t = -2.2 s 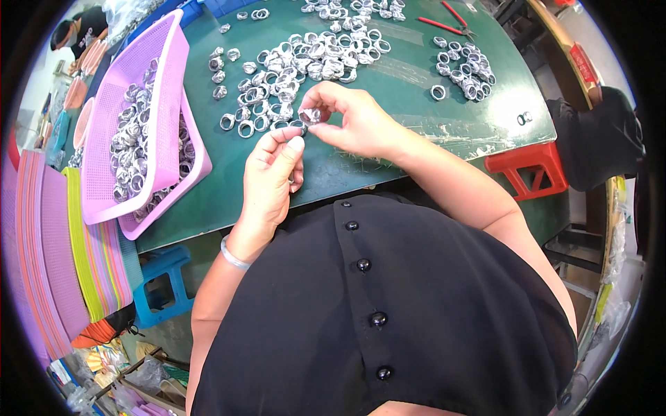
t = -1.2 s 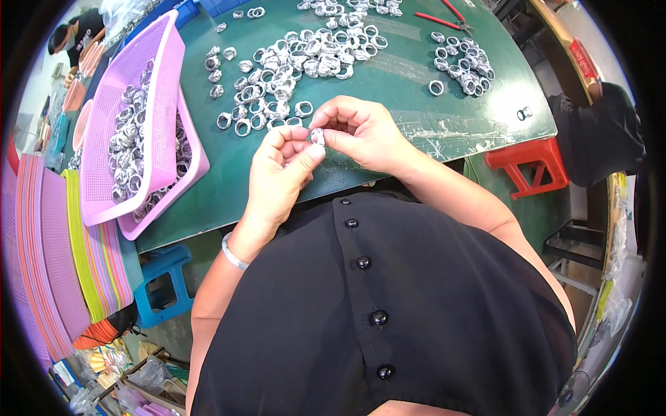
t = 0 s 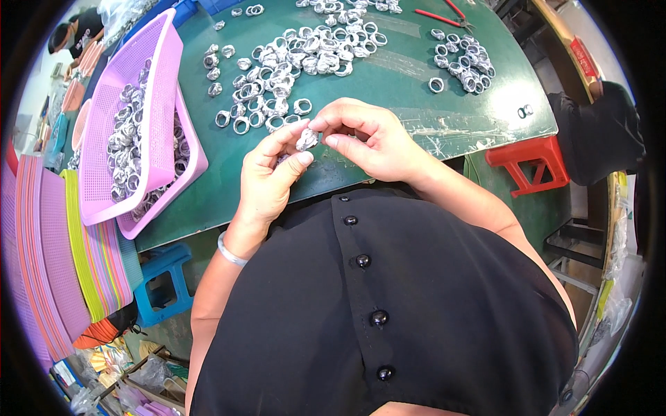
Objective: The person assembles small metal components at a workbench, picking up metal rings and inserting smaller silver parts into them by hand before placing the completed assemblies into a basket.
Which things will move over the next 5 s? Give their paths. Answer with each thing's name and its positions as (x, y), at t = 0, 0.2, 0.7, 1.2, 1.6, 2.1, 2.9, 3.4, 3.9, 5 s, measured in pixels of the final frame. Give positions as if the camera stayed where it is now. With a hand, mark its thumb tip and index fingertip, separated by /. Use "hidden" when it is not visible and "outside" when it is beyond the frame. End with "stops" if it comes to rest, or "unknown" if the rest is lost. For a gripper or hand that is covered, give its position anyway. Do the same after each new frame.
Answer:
silver metal ring: (307, 139) (306, 143) (318, 146) (312, 167) hidden hidden hidden hidden hidden hidden
silver metal ring: (302, 106) (302, 106) (302, 106) (302, 106) (304, 105) (309, 118) (309, 127) (308, 133) (302, 139) (303, 145)
bunch of silver rings: (282, 160) (281, 164) (292, 170) (301, 184) (287, 179) (285, 177) (287, 177) (296, 173) stops
left hand: (310, 155)/(305, 124) (311, 156)/(307, 127) (314, 156)/(315, 135) (312, 155)/(322, 141) (286, 149)/(300, 146) (292, 146)/(299, 141) (295, 146)/(298, 136) (296, 137)/(309, 138) (289, 138)/(310, 140) (289, 139)/(311, 140)
right hand: (332, 139)/(316, 131) (333, 144)/(318, 134) (330, 160)/(325, 141) (324, 169)/(317, 144) (310, 113)/(300, 95) (324, 112)/(306, 112) (322, 135)/(303, 116) (317, 146)/(301, 109) (313, 149)/(298, 117) (334, 133)/(305, 119)

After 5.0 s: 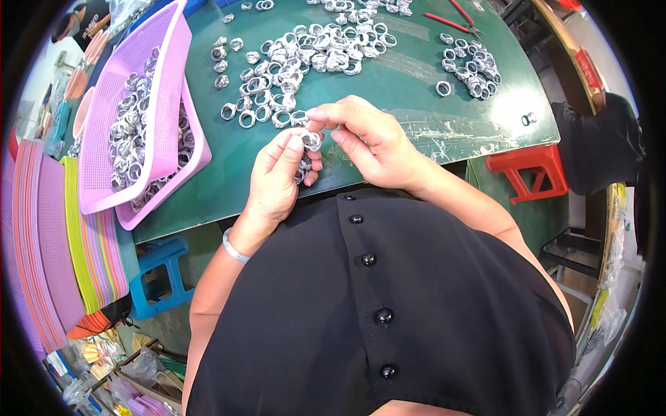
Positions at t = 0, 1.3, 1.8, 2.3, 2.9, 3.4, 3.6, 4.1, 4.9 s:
silver metal ring: hidden (340, 62) (324, 122) (323, 128) (322, 135) (321, 132) (316, 134) (313, 136) (338, 145)
left hand: (296, 134)/(318, 136) (184, 109)/(174, 81) (315, 133)/(308, 108) (304, 132)/(315, 116) (301, 134)/(314, 122) (305, 134)/(311, 118) (298, 133)/(312, 120) (295, 133)/(314, 124) (317, 141)/(333, 140)
right hand: (342, 131)/(315, 115) (345, 76)/(350, 68) (328, 137)/(318, 121) (326, 144)/(323, 119) (330, 149)/(320, 128) (337, 141)/(332, 129) (333, 143)/(329, 132) (336, 143)/(332, 132) (339, 156)/(327, 130)

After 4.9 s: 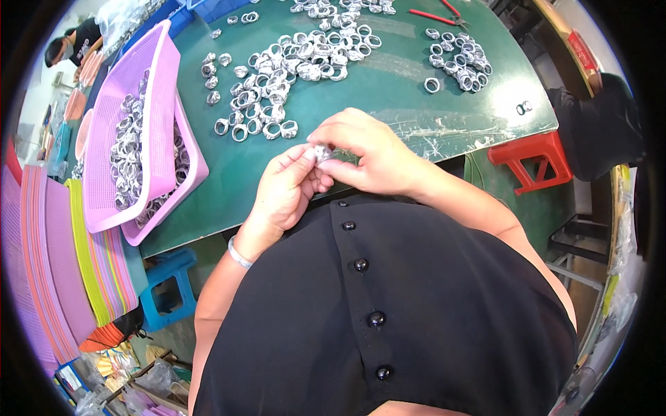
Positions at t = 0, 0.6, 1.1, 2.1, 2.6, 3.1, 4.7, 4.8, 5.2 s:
silver metal ring: (322, 154) (395, 110) (439, 87) stops
silver metal ring: hidden hidden hidden (321, 131) (318, 139) (317, 141) (312, 151) (313, 155) (305, 169)
left hand: (307, 150)/(323, 147) (310, 155)/(323, 148) (306, 152)/(317, 144) (318, 151)/(310, 124) (312, 148)/(314, 129) (310, 147)/(315, 131) (301, 148)/(324, 140) (301, 151)/(323, 140) (300, 148)/(318, 143)
right hand: (329, 164)/(315, 139) (398, 74)/(397, 57) (348, 81)/(348, 73) (334, 128)/(329, 138) (330, 143)/(327, 147) (330, 150)/(322, 131) (347, 90)/(348, 73) (345, 86)/(347, 69) (339, 91)/(345, 72)

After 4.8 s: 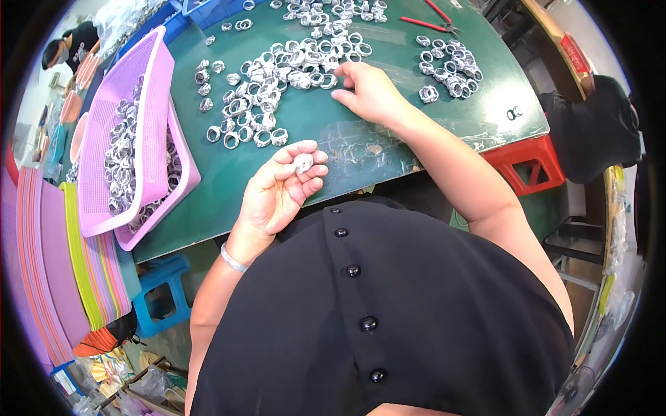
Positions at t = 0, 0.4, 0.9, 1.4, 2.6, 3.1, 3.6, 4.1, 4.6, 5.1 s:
silver metal ring: (303, 162) (295, 177) (306, 178) (300, 178) (290, 178) (288, 178) (290, 180) (292, 191) hidden hidden
silver metal ring: hidden hidden (308, 147) (309, 154) (292, 164) hidden hidden hidden hidden hidden
silver metal ring: (329, 81) (330, 90) (318, 93) (318, 93) (318, 93) (310, 124) (302, 146) (298, 159) (294, 186) (291, 197)
left hand: (290, 159)/(313, 147) (289, 156)/(308, 151) (288, 141)/(318, 150) (294, 149)/(312, 152) (281, 154)/(285, 148) (286, 139)/(297, 139) (286, 142)/(298, 151) (286, 153)/(304, 158) (284, 172)/(301, 170) (274, 170)/(303, 180)
right hand: (335, 94)/(338, 77) (330, 99)/(336, 80) (316, 161)/(309, 138) (315, 170)/(310, 143) (319, 105)/(321, 78) (317, 133)/(301, 114) (313, 157)/(297, 120) (311, 170)/(294, 133) (311, 188)/(290, 164) (310, 186)/(296, 163)

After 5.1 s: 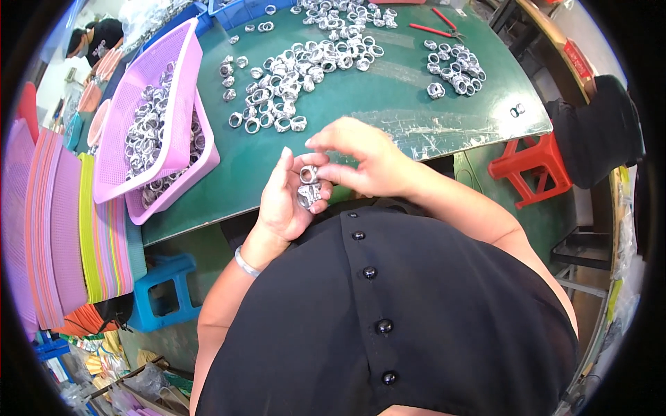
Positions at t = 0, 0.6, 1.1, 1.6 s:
left hand: (292, 150)/(320, 161) (284, 161)/(296, 153) (288, 151)/(303, 147) unknown
right hand: (326, 165)/(314, 140) (324, 87)/(322, 83) (324, 91)/(324, 87) (318, 93)/(312, 88)

